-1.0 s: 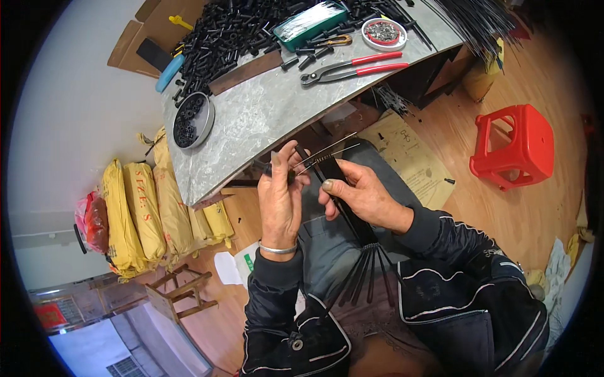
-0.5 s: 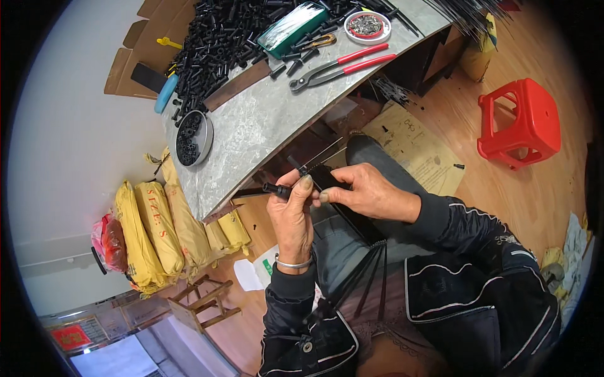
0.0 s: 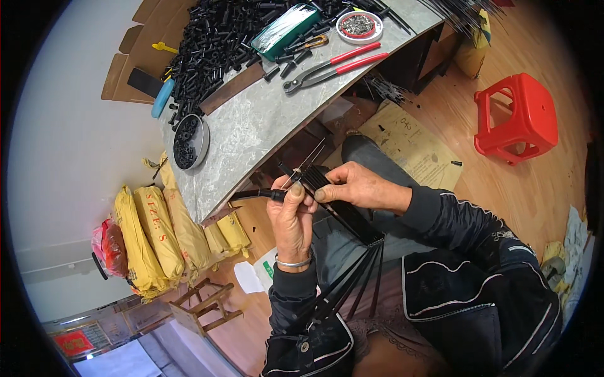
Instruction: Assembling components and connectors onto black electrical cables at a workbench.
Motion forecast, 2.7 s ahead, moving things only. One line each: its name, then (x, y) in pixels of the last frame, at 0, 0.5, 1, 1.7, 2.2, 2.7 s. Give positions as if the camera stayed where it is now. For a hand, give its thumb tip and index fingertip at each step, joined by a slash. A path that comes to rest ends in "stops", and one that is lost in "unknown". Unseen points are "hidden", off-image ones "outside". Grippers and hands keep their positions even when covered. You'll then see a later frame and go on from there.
black plastic tubular connector: (276, 195) (276, 197) (276, 196) (278, 198) (280, 198) (282, 157)
left hand: (294, 185)/(292, 175) (290, 184)/(294, 179) (296, 184)/(296, 179) (294, 189)/(298, 178) (301, 181)/(304, 178) (271, 145)/(306, 150)
right hand: (317, 196)/(329, 202) (314, 200)/(325, 204) (321, 201)/(328, 205) (314, 201)/(315, 199) (312, 199)/(307, 179) (310, 195)/(305, 178)

